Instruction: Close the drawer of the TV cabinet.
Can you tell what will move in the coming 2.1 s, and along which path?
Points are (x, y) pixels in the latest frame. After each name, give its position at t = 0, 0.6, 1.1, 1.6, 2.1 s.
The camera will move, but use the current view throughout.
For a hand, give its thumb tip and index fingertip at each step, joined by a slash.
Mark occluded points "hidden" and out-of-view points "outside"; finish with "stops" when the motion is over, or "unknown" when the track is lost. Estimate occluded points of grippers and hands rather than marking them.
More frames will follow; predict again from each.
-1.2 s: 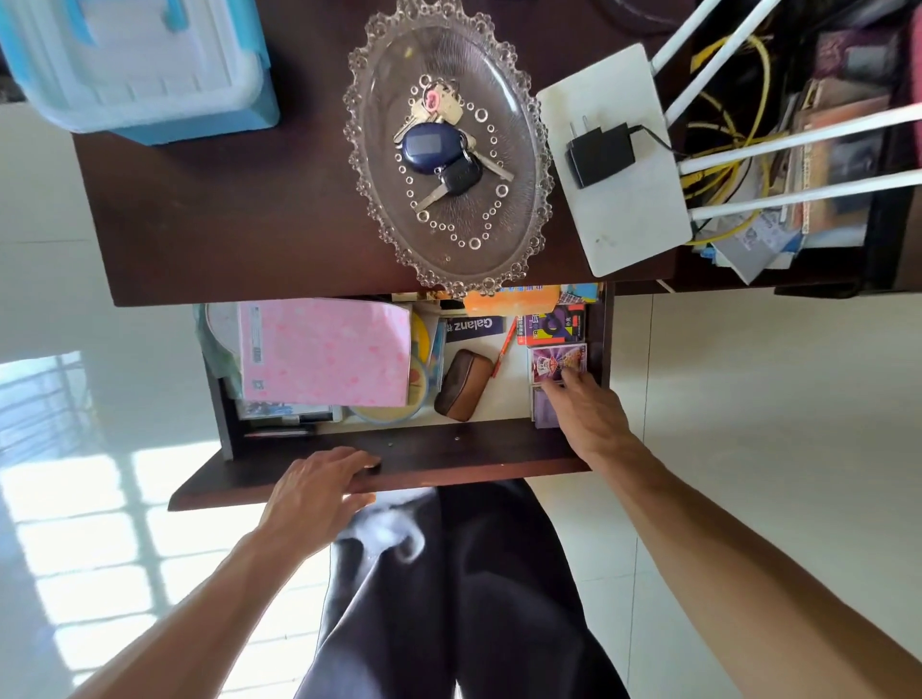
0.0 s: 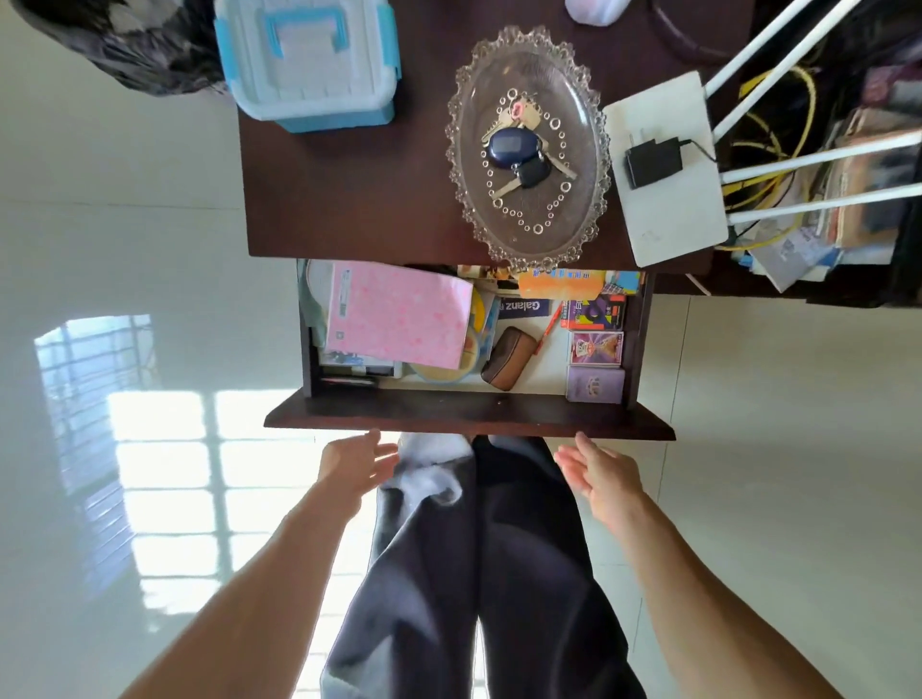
dark wooden drawer: (470, 360) (470, 361) (473, 328) (476, 292) (482, 271)
left hand: (378, 442)/(388, 444) (370, 429)/(378, 426) (367, 383)/(377, 383) (357, 299)/(370, 303) (335, 232)/(374, 245)
right hand: (576, 438)/(571, 449) (574, 435)/(577, 424) (582, 394)/(587, 385) (594, 322)/(604, 321) (610, 290)/(609, 270)

